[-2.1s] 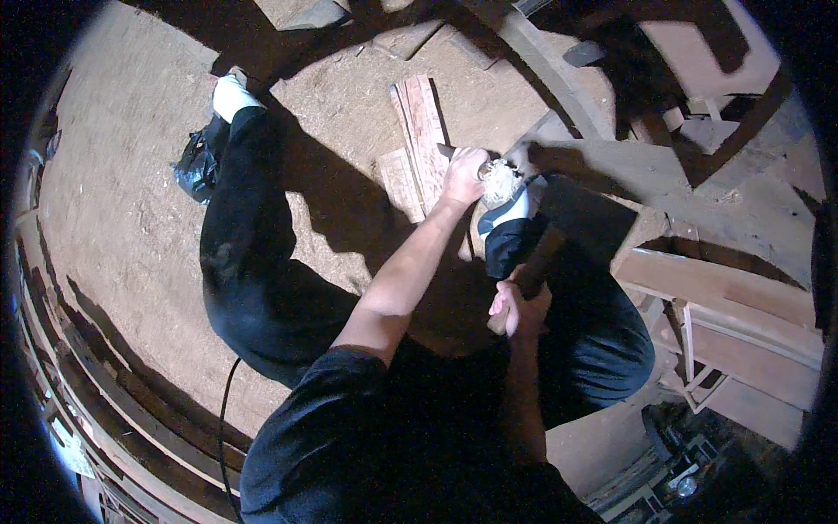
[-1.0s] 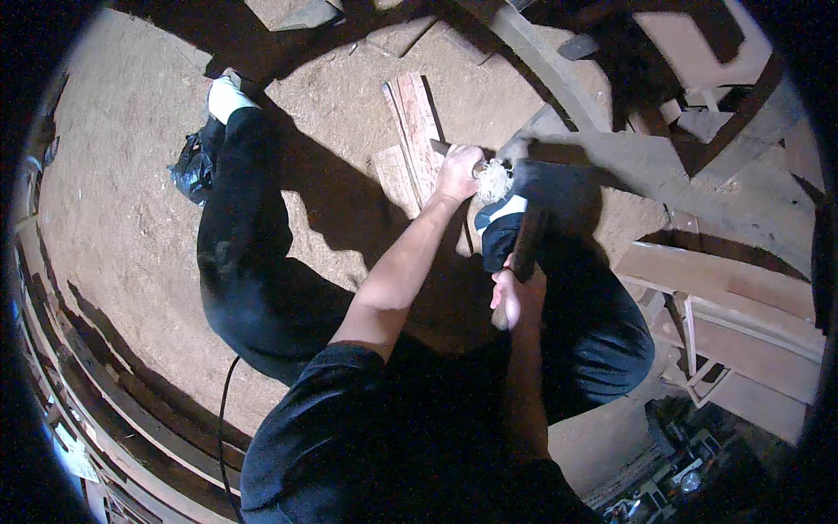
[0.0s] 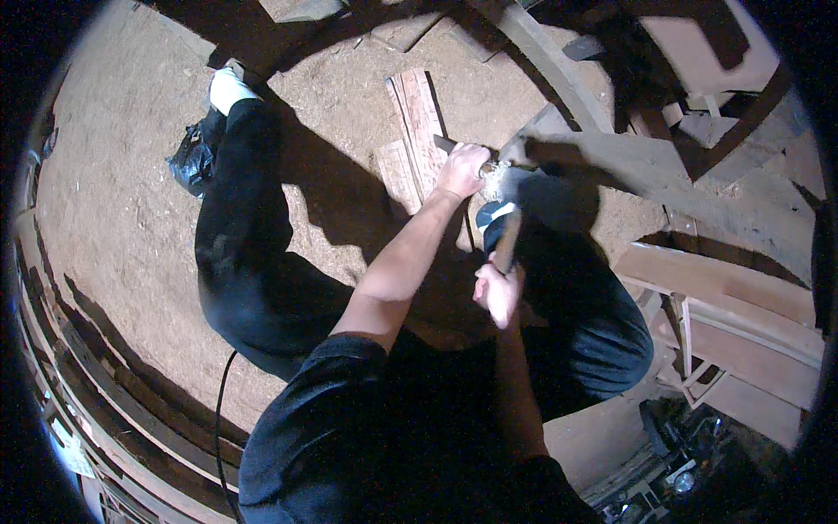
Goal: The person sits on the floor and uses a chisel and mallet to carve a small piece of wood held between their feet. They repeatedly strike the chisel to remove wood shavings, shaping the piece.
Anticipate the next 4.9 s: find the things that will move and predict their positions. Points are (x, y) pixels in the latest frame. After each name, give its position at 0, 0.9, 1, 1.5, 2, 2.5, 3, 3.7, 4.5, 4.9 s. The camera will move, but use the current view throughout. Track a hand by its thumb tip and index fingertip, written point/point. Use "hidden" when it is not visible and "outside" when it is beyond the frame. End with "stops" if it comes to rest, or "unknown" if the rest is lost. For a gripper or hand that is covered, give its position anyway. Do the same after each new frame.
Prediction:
hatchet with wooden handle: (517, 219) (522, 218) (541, 221) (543, 228) (512, 214) (543, 239) (520, 236) (559, 229) (546, 227) (549, 226)
right hand: (484, 271)/(490, 263) (491, 273)/(499, 267) (499, 271)/(506, 265) (492, 272)/(497, 267) (489, 271)/(497, 261) (499, 297)/(502, 288) (486, 299)/(490, 289) (516, 282)/(521, 269) (511, 283)/(512, 272) (507, 279)/(511, 271)

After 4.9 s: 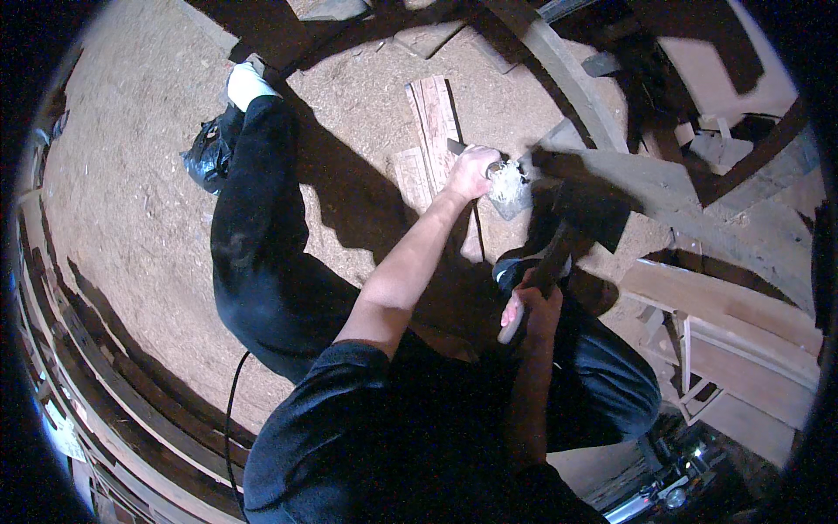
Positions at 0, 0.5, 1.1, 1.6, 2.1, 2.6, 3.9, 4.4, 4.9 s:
chisel with frayed wooden handle: (488, 169) (488, 169) (489, 168) (482, 166) (482, 160) (480, 163) (481, 166) (497, 183) (471, 213)
hatchet with wooden handle: (564, 241) (548, 231) (533, 226) (528, 223) (541, 226) (560, 223) (524, 220) (549, 265) (532, 276)
left hand: (498, 177)/(492, 169) (499, 175)/(490, 170) (496, 175)/(492, 168) (498, 170)/(488, 164) (495, 166)/(487, 160) (493, 170)/(486, 164) (492, 173)/(486, 166) (519, 192)/(517, 177) (484, 218)/(477, 210)
right hand: (520, 290)/(523, 283) (507, 278)/(511, 271) (491, 275)/(498, 265) (493, 274)/(500, 266) (500, 276)/(505, 272) (513, 265)/(520, 261) (493, 269)/(500, 266) (514, 318)/(509, 309) (500, 326)/(503, 317)

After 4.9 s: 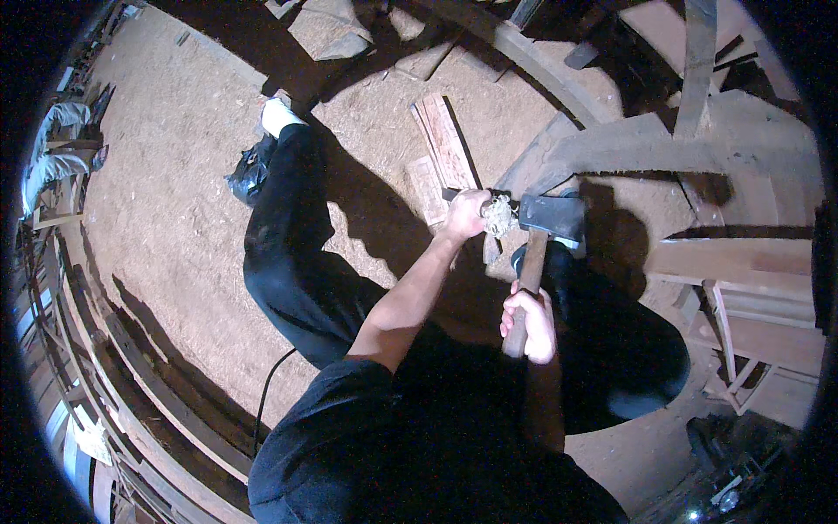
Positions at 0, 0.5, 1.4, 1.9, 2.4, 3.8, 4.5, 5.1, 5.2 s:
chisel with frayed wooden handle: (481, 207) (462, 184) (487, 167) (490, 169) (489, 162) stops
hatchet with wooden handle: (537, 248) (524, 247) (525, 241) (533, 242) (530, 199) (535, 196) (537, 195) (536, 203) (532, 197)
left hand: (493, 210)/(486, 204) (479, 181)/(474, 177) (495, 172)/(492, 165) (503, 175)/(493, 169) (502, 165)/(494, 159) stops
right hand: (512, 299)/(515, 291) (505, 299)/(507, 292) (513, 295)/(514, 290) (517, 299)/(521, 292) (502, 247)/(508, 239) (509, 250)/(513, 243) (512, 246)/(518, 243) (511, 254)/(517, 250) (512, 247)/(517, 245)

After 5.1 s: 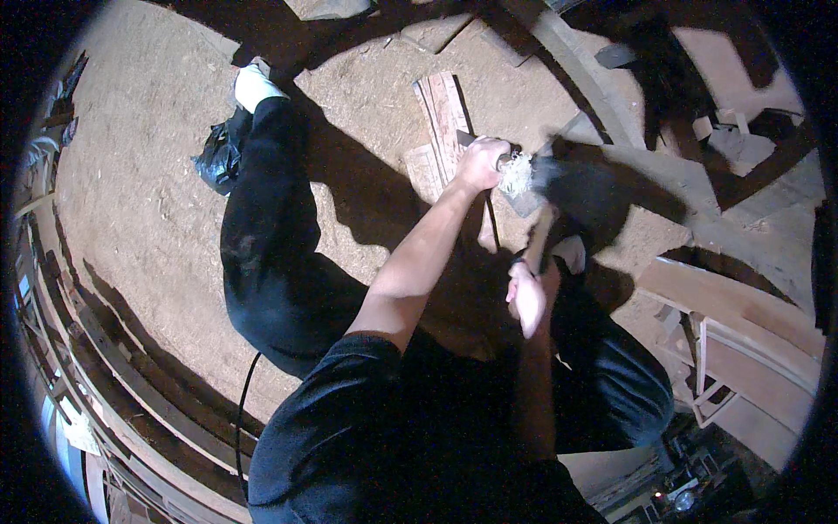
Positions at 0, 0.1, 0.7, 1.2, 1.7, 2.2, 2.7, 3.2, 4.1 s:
chisel with frayed wooden handle: (499, 160) (494, 159) (492, 149) (498, 152) (496, 159) (524, 165) (507, 210) (503, 195) (491, 187)
hatchet with wooden handle: (546, 219) (544, 212) (578, 216) (567, 219) (546, 210) (572, 248) (568, 258) (549, 249) (540, 242)
left hand: (510, 164)/(500, 159) (510, 162)/(500, 158) (505, 157)/(500, 149) (509, 159)/(504, 149) (505, 166)/(501, 156) (537, 175)/(528, 163) (519, 216)/(513, 206) (513, 197)/(508, 190) (508, 194)/(497, 186)
right hand: (512, 271)/(518, 267) (515, 265)/(520, 263) (524, 264)/(532, 257) (515, 261)/(523, 257) (510, 261)/(515, 258) (543, 301)/(534, 299) (532, 312)/(535, 299) (515, 308)/(520, 297) (508, 292)/(513, 287)

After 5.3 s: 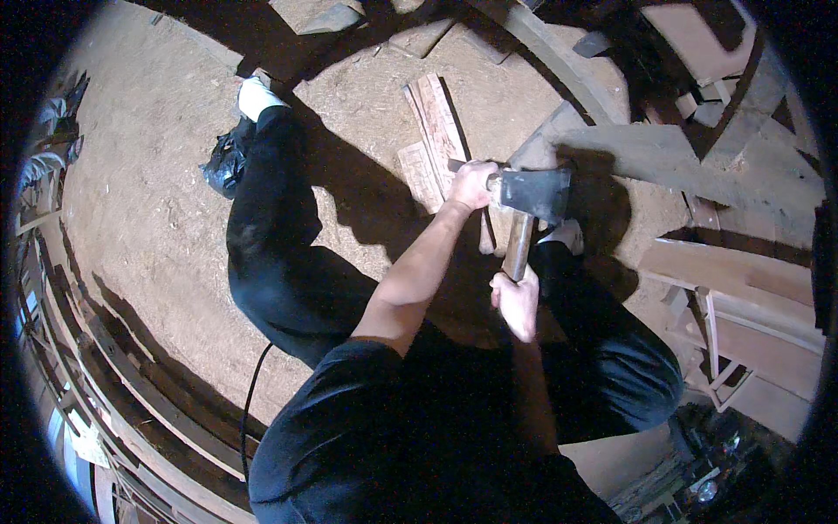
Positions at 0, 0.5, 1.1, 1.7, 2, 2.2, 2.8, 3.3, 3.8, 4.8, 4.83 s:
hatchet with wooden handle: (522, 225) (532, 230) (543, 237) (544, 240) (558, 237) (552, 240) (548, 232) (576, 230) (539, 219) (581, 230) (581, 231)
left hand: (500, 185)/(493, 178) (496, 191)/(492, 182) (514, 175)/(504, 169) (513, 186)/(504, 175) (511, 179)/(501, 173) (507, 180)/(495, 175) (511, 175)/(496, 172) (518, 168)/(501, 169) (524, 170)/(504, 174) (516, 183)/(503, 182) (516, 184)/(503, 183)
right hand: (501, 277)/(506, 270) (504, 283)/(509, 276) (509, 283)/(514, 271) (509, 292)/(523, 273) (517, 290)/(532, 272) (515, 292)/(528, 272) (513, 289)/(526, 268) (521, 279)/(536, 260) (508, 274)/(520, 253) (533, 286)/(549, 265) (533, 288)/(549, 266)

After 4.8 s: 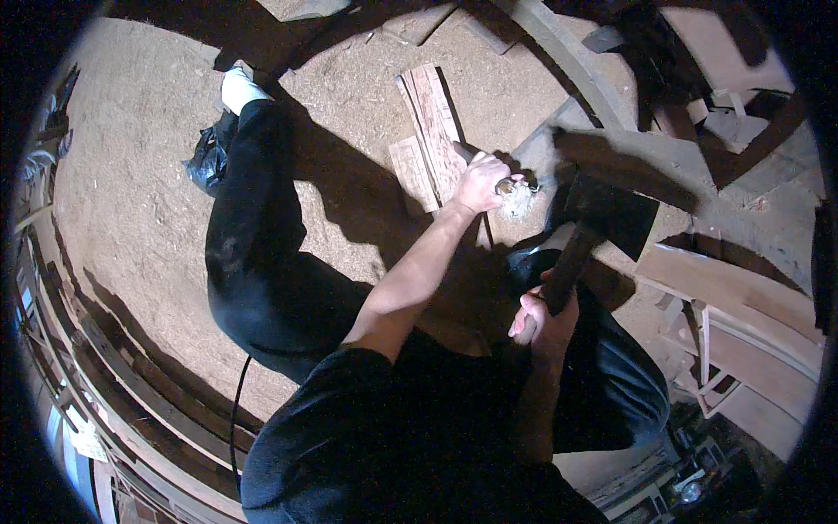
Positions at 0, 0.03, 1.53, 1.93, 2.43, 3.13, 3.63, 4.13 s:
chisel with frayed wooden handle: (495, 179) (495, 180) (486, 168) (483, 169) (486, 169) (485, 171) (489, 156) (481, 172)
hatchet with wooden handle: (581, 242) (581, 243) (530, 229) (528, 225) (555, 230) (529, 228) (536, 243) (536, 246)
left hand: (515, 181)/(500, 180) (515, 182)/(501, 181) (504, 177)/(492, 169) (497, 177)/(489, 170) (499, 177)/(488, 171) (497, 183)/(491, 175) (514, 168)/(508, 159) (497, 183)/(493, 175)
right hand: (526, 298)/(544, 276) (526, 300)/(544, 277) (487, 276)/(505, 256) (491, 279)/(504, 259) (508, 284)/(523, 266) (494, 280)/(505, 265) (504, 283)/(505, 279) (501, 288)/(507, 277)

